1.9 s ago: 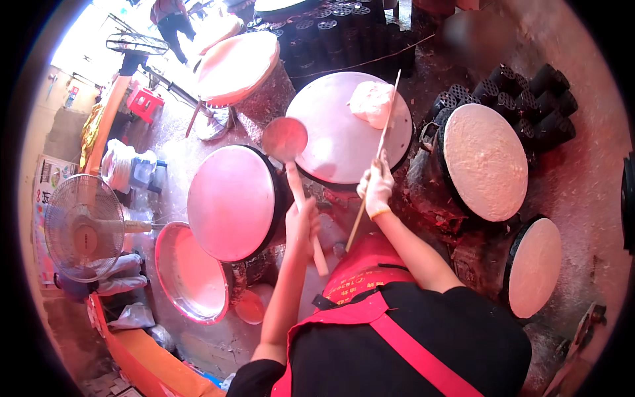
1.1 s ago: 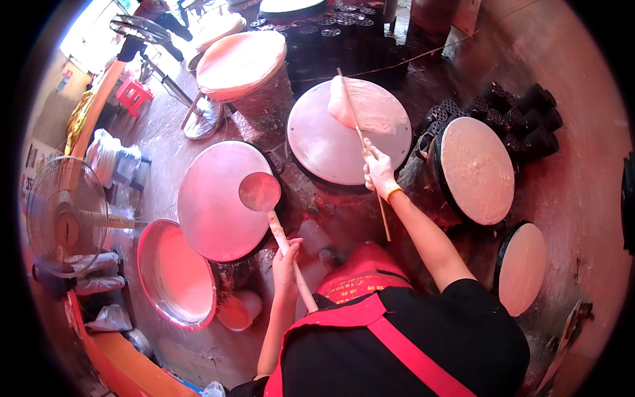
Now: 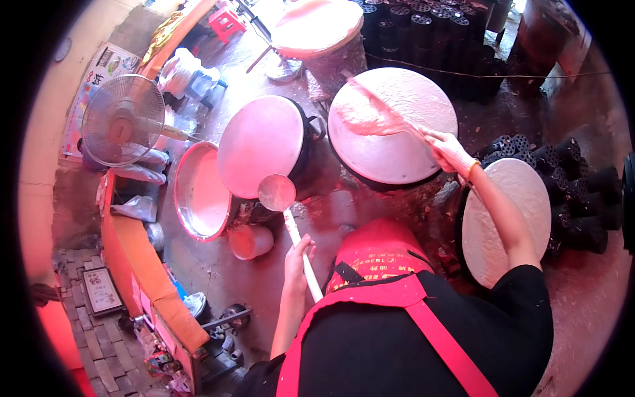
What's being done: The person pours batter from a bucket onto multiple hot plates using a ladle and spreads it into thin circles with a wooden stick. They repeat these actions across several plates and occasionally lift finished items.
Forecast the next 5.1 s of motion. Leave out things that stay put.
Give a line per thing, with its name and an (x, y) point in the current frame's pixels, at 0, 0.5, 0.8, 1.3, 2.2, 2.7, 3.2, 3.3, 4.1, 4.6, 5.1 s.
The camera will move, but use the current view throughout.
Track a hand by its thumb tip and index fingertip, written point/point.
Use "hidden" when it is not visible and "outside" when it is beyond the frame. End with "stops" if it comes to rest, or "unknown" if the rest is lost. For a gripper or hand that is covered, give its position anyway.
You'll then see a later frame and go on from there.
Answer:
metal ladle with wooden handle: (292, 228) (284, 227) (294, 199) (242, 220) (253, 222) (281, 219) (305, 215) (309, 217) (358, 186) (315, 211) (199, 167)
long flat wooden stick: (410, 127) (409, 157) (413, 173) (332, 136) (344, 180) (379, 195) (395, 170) (434, 196) (434, 199) (447, 220) (332, 214)
left hand: (308, 237)/(309, 237) (299, 239)/(301, 238) (301, 218)/(304, 216) (248, 238)/(254, 232) (257, 243)/(265, 234) (288, 238)/(295, 240) (317, 236)/(324, 237) (319, 235)/(323, 236) (367, 193)/(362, 198) (309, 213)/(314, 221) (204, 167)/(206, 170)
right hand: (435, 141)/(428, 133) (440, 173)/(433, 167) (436, 207)/(433, 197) (335, 139)/(329, 141) (348, 184)/(354, 173) (386, 212)/(388, 198) (410, 185)/(411, 171) (424, 192)/(427, 179) (433, 214)/(436, 203) (440, 221)/(444, 211) (332, 236)/(336, 222)

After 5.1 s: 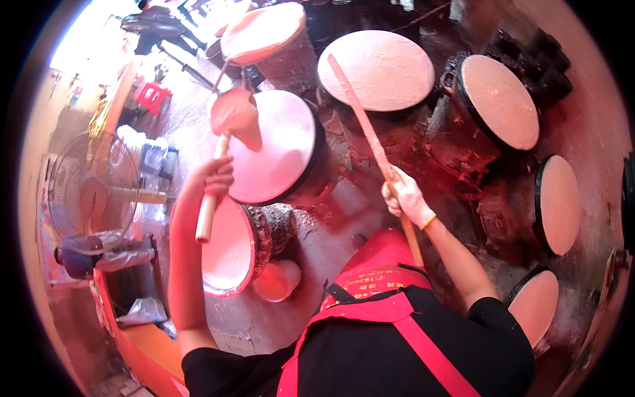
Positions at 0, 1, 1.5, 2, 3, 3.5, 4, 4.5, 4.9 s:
metal ladle with wooden handle: (219, 159) (208, 101) (208, 212) (225, 259) (261, 285) (267, 303) (240, 271) (233, 317) (232, 318)
long flat wooden stick: (379, 157) (311, 163) (276, 164) (281, 162) (298, 124) (279, 138) (317, 176) (231, 186) (261, 216)
left hand: (226, 156)/(231, 159) (195, 120)/(197, 116) (217, 222)/(217, 226) (237, 261)/(240, 264) (273, 281)/(277, 281) (280, 300)/(283, 300) (252, 273)/(256, 274) (242, 318)/(247, 314) (239, 319)/(243, 315)
right hand: (393, 173)/(384, 166) (310, 174)/(316, 162) (275, 160)/(276, 149) (280, 159)/(279, 152) (297, 119)/(294, 118) (296, 130)/(292, 134) (356, 180)/(349, 176) (231, 190)/(230, 191) (261, 218)/(261, 215)

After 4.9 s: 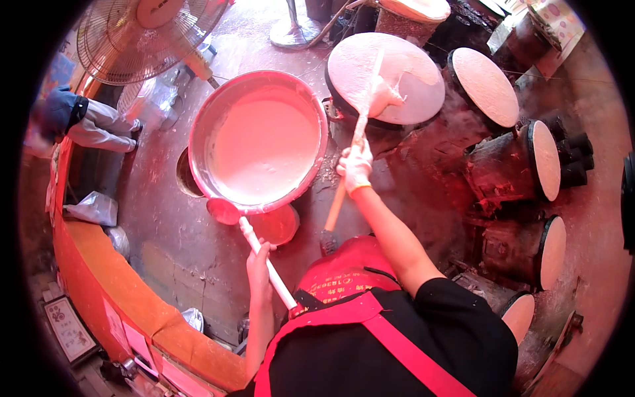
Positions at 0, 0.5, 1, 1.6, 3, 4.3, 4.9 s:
metal ladle with wooden handle: (253, 241) (292, 211) (342, 188) (364, 163) (378, 123) (529, 271) (556, 271)
long flat wooden stick: (359, 134) (382, 141) (429, 143) (447, 112) (444, 144) (489, 364) (516, 353)
large thin round pancake: (517, 319) (517, 319) (517, 319) (517, 319) (517, 319) (517, 319) (497, 326)
left hand: (266, 244)/(268, 241) (308, 218)/(313, 218) (360, 194)/(360, 193) (373, 174)/(371, 178) (383, 124)/(386, 129) (529, 264)/(525, 276) (556, 270)/(552, 274)
right hand: (361, 136)/(357, 134) (390, 149)/(384, 143) (441, 153)/(430, 146) (437, 124)/(434, 114) (443, 141)/(435, 138) (474, 365)/(470, 364) (503, 359)/(500, 360)

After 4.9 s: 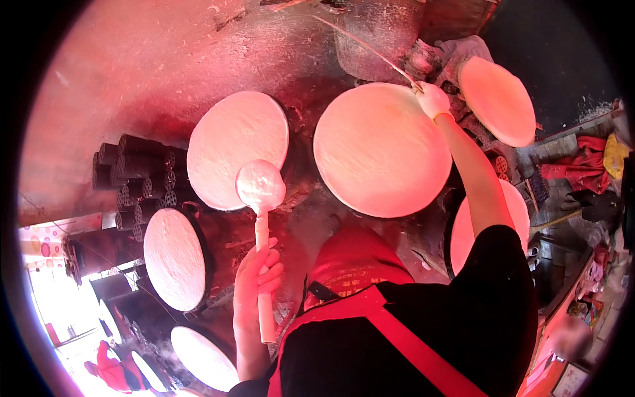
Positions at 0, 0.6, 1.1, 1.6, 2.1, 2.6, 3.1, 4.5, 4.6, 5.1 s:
metal ladle with wooden handle: (262, 236) (260, 206) (321, 207) (347, 231) (401, 163) (391, 95) (271, 210) (299, 273) (297, 279) (310, 300)
long flat wooden stick: (392, 66) (459, 46) (502, 32) (470, 120) (477, 168) (412, 199) (390, 195) (392, 173) (402, 186) (411, 169)
large thin round pancake: (382, 150) (395, 128) (545, 78) (500, 99) stops
left hand: (264, 248)/(273, 239) (262, 215)/(274, 209) (308, 222)/(332, 212) (337, 251)/(359, 234) (403, 173)/(403, 167) (379, 111)/(381, 106) (283, 216)/(279, 223) (313, 274)/(314, 271) (313, 278)/(313, 275) (327, 302)/(325, 298)
right hand: (415, 90)/(417, 88) (460, 73)/(460, 72) (545, 53)/(541, 46) (491, 133)/(494, 127) (482, 192)/(470, 201) (401, 221)/(416, 206) (385, 202)/(393, 191) (406, 189)/(399, 176) (427, 198)/(416, 183) (434, 177)/(420, 166)

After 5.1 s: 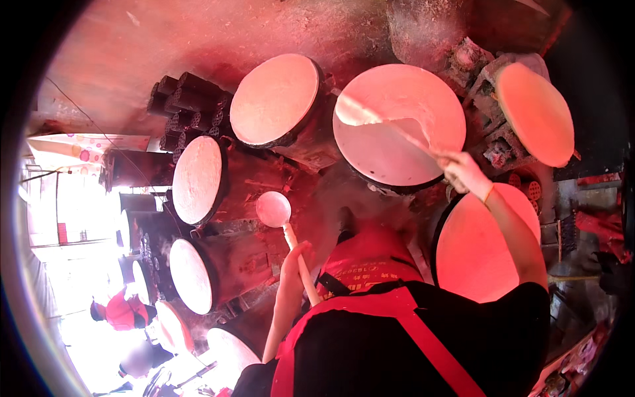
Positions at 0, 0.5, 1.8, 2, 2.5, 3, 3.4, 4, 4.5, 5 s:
metal ladle with wooden handle: (291, 238) (286, 209) (252, 225) (258, 225) (292, 232) (295, 225) (300, 221) (313, 199) (350, 159) (286, 196)
long flat wooden stick: (422, 147) (440, 182) (350, 190) (363, 193) (410, 199) (419, 186) (405, 186) (401, 196) (360, 197) (383, 217)
left hand: (304, 245)/(305, 243) (296, 218)/(297, 214) (257, 238)/(264, 231) (266, 239)/(272, 239) (301, 246)/(306, 240) (305, 240)/(308, 237) (305, 235)/(308, 235) (317, 209)/(317, 210) (355, 156)/(356, 160) (292, 202)/(288, 204)
right hand: (443, 161)/(432, 148) (442, 204)/(439, 191) (355, 184)/(360, 173) (362, 207)/(367, 194) (411, 220)/(411, 207) (414, 190)/(422, 177) (403, 192)/(412, 182) (403, 215)/(410, 204) (360, 222)/(367, 207) (381, 236)/(393, 224)

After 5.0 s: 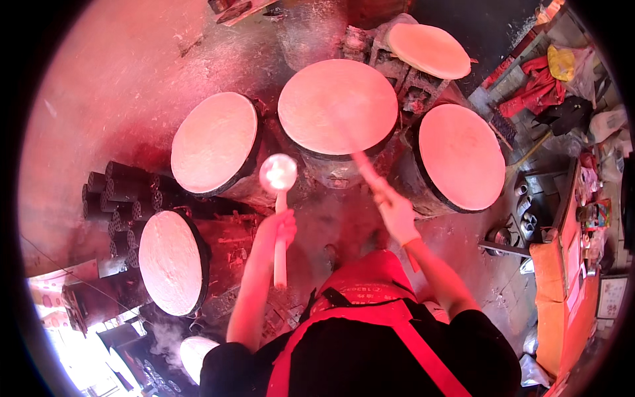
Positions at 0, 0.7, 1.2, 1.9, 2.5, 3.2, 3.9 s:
metal ladle with wooden handle: (281, 208) (370, 239) (396, 229) (403, 213) (388, 210) (412, 311) (442, 379)
long flat wooden stick: (373, 181) (480, 101) (459, 90) (460, 92) (460, 95) (398, 205) (406, 359)
large thin round pancake: (461, 157) (461, 157) (459, 157) (517, 119) (507, 95) (508, 110) hidden
left hand: (290, 210)/(287, 215) (368, 245)/(378, 237) (398, 237)/(402, 229) (406, 221)/(410, 213) (393, 216)/(393, 208) (415, 314)/(421, 305) (436, 380)/(426, 387)
right hand: (382, 196)/(385, 180) (489, 123)/(487, 123) (474, 113)/(472, 114) (530, 61)/(529, 63) (484, 101)/(484, 99) (417, 209)/(414, 211) (422, 347)/(410, 349)

